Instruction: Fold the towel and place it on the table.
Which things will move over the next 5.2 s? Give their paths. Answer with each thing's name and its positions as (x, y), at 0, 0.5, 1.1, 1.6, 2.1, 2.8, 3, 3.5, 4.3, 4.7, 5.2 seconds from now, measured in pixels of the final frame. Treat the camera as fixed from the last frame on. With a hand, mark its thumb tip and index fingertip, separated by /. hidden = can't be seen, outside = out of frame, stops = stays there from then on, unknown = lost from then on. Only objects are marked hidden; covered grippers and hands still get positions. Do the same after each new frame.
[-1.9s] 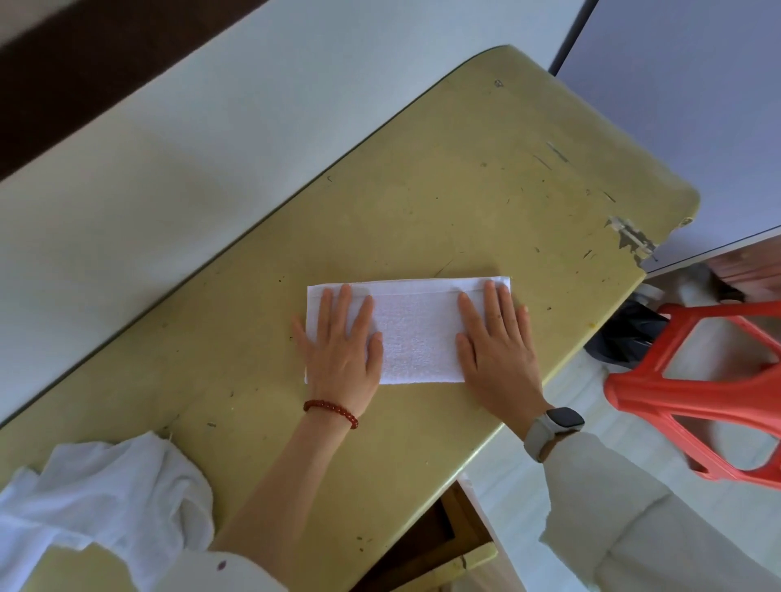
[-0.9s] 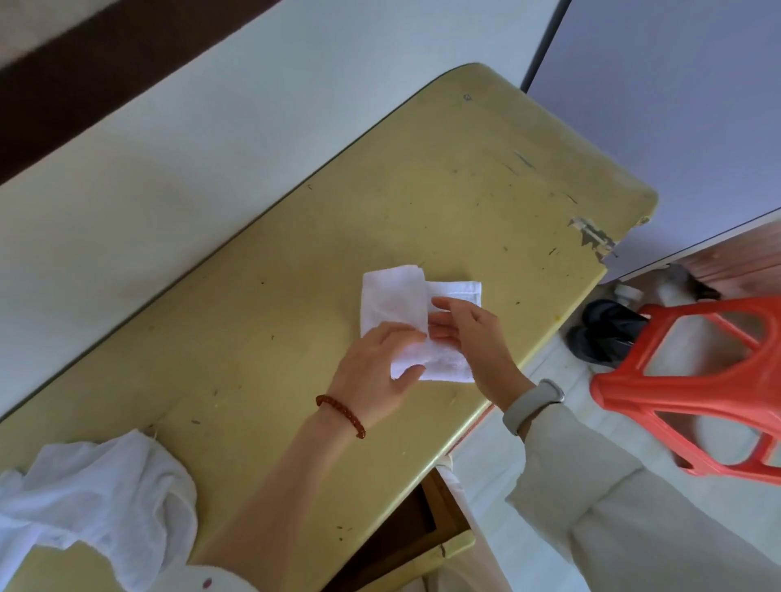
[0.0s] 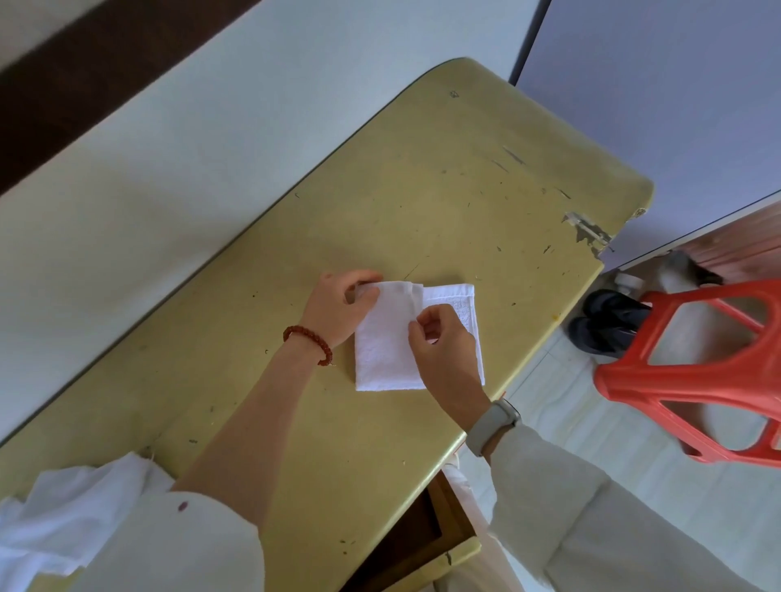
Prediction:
white towel: (406, 334) (432, 336) (432, 333) (437, 336) (423, 334) (426, 343) (413, 366) (394, 371) hidden hidden hidden
left hand: (375, 288)/(383, 279) (410, 285)/(403, 294) (413, 285)/(398, 285) (413, 338)/(402, 307) (428, 358)/(400, 307) (369, 353)/(369, 355) (371, 378)/(371, 385) (350, 397)/(351, 406) unknown
right hand: (414, 321)/(416, 323) (480, 308)/(473, 305) (479, 308)/(477, 304) (476, 331)/(473, 335) (443, 321)/(442, 295) (436, 389)/(441, 387) (452, 362)/(468, 361) (412, 356)/(413, 349) unknown

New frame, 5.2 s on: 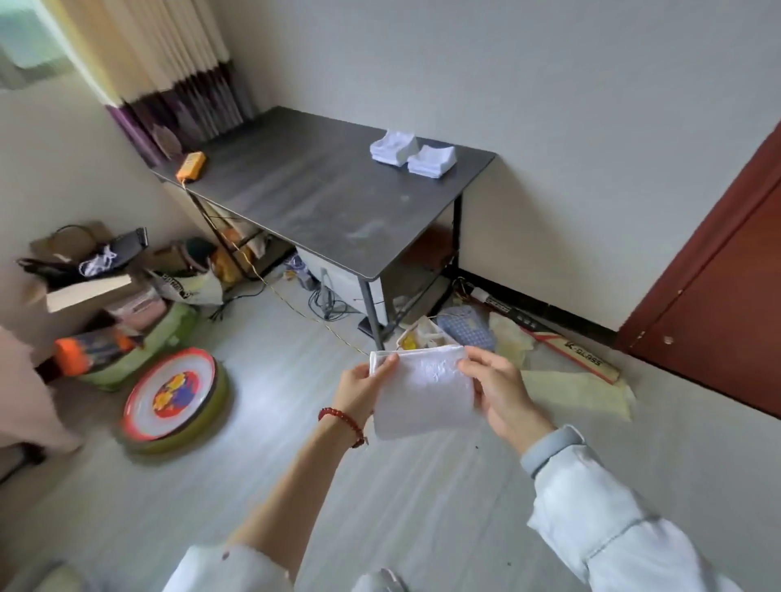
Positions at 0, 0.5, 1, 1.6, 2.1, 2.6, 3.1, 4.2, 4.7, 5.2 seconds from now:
white towel: (423, 392) (322, 233) (366, 182) (421, 145) (426, 155) (426, 155) (426, 155) hidden hidden hidden
left hand: (398, 356)/(403, 376) (309, 211)/(316, 231) (358, 171)/(359, 176) (412, 137)/(417, 140) (420, 161)/(425, 147) (426, 132)/(433, 130) (510, 169)/(527, 169) unknown
right hand: (456, 366)/(452, 350) (351, 217)/(347, 220) (388, 178)/(386, 184) (440, 141)/(443, 140) (432, 156)/(442, 150) (443, 141)/(443, 147) (532, 202)/(536, 208) unknown

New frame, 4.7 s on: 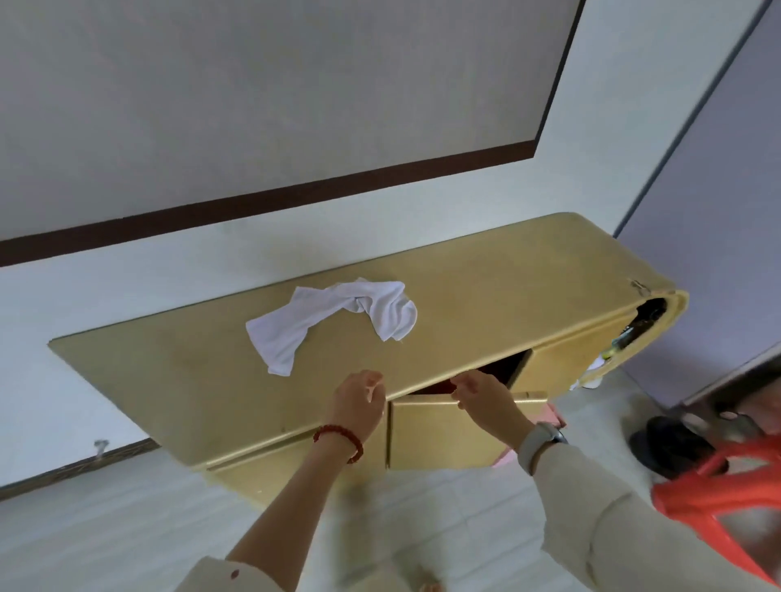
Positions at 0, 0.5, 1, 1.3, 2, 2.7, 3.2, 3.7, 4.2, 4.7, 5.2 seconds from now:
white towel: (386, 305) (386, 305) (415, 287) (499, 238) (520, 281) (516, 305) stops
left hand: (378, 386)/(382, 378) (383, 334)/(383, 322) (395, 286)/(400, 285) (465, 212)/(466, 206) (469, 296)/(474, 297) (479, 271)/(480, 276) (471, 276)/(473, 278) (477, 279)/(481, 276) (498, 284)/(497, 288) (495, 281)/(497, 285) (505, 298)/(503, 291)
right hand: (460, 386)/(450, 387) (410, 321)/(412, 327) (455, 275)/(456, 277) (547, 199)/(547, 204) (571, 301)/(567, 303) (571, 295)/(567, 295) (569, 300)/(567, 302) (550, 287)/(547, 286) (520, 287)/(519, 293) (524, 281)/(519, 289) (527, 299)/(529, 295)

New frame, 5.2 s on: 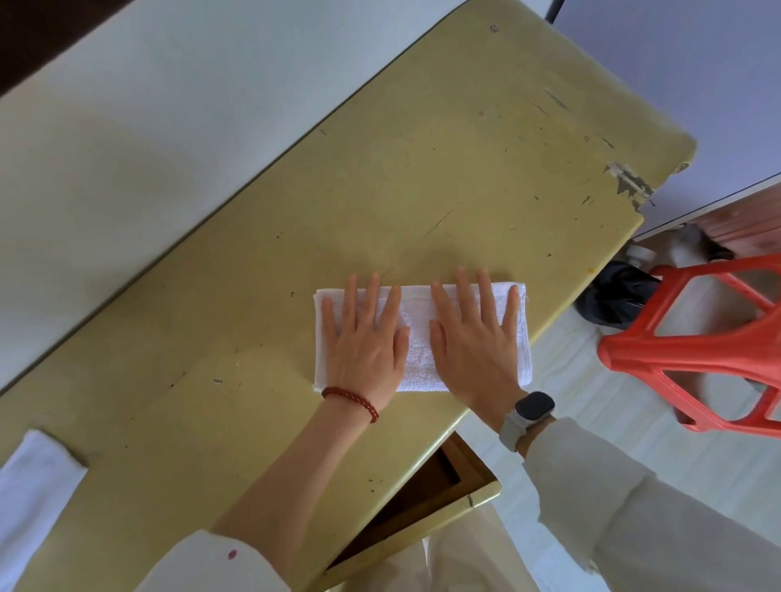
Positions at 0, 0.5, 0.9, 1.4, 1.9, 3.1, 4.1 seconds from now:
white towel: (420, 338) (420, 338) (409, 340) (393, 327) (409, 316) (407, 337) (434, 358)
left hand: (396, 327)/(390, 295) (341, 337)/(321, 318) (336, 342)/(325, 350) (356, 281)/(365, 268) (401, 359)/(415, 346) (394, 349)/(369, 310) (397, 325)/(382, 291)
right hand: (439, 317)/(441, 288) (448, 329)/(451, 293) (416, 346)/(415, 312) (418, 260)/(400, 276) (463, 275)/(446, 270) (412, 330)/(409, 300) (470, 358)/(473, 339)

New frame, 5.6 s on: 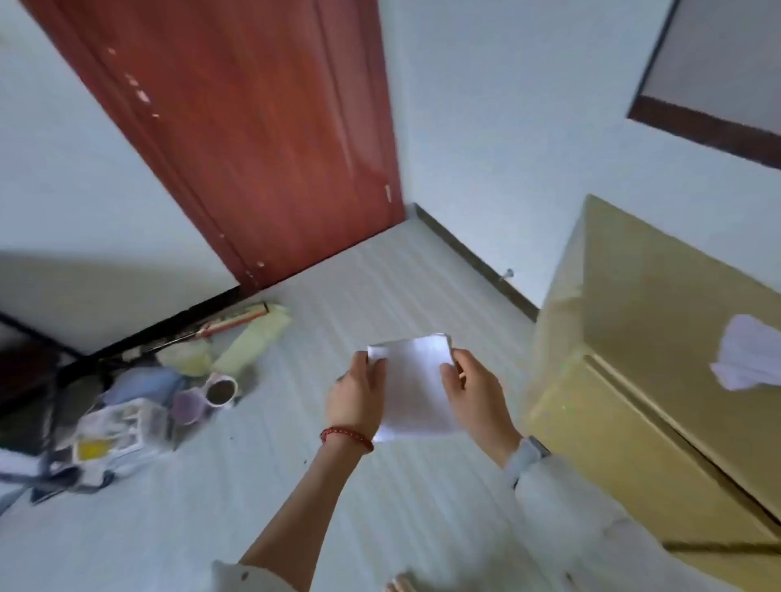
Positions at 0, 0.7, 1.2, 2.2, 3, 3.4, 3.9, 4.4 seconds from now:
white towel: (412, 387) outside outside outside outside outside outside hidden
left hand: (372, 358)/(369, 370) outside outside outside outside outside outside outside
right hand: (446, 364)/(445, 365) outside outside outside outside outside outside outside

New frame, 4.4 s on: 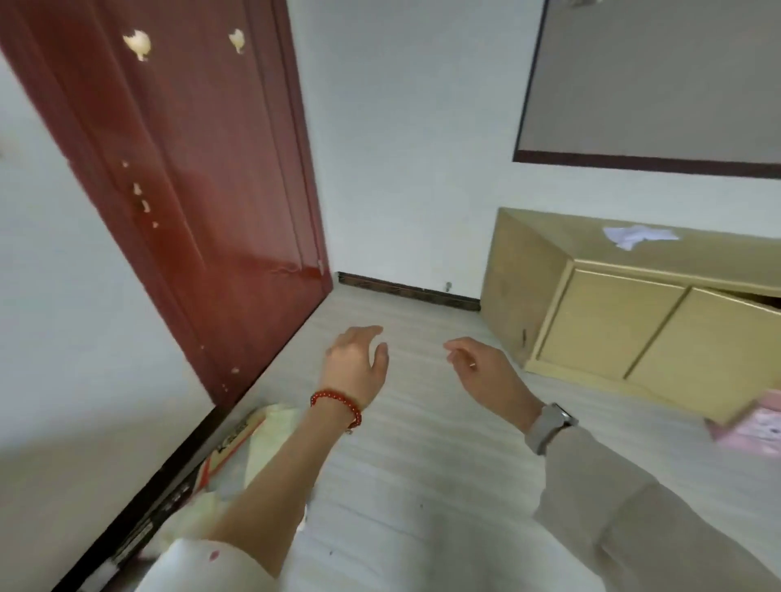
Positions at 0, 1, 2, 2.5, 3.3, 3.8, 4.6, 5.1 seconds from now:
white towel: (637, 236) (637, 236) (637, 247) (731, 234) (756, 245) (734, 254) (728, 268) (727, 269)
left hand: (382, 342)/(378, 326) (643, 210)/(643, 213) (623, 231)/(622, 232) (726, 209)/(721, 213) (709, 229)/(711, 235) (713, 230)/(714, 231) (710, 238)/(710, 241) (712, 239)/(709, 242)
right hand: (455, 353)/(443, 347) (705, 221)/(694, 223) (675, 236)/(673, 238) outside outside outside outside outside

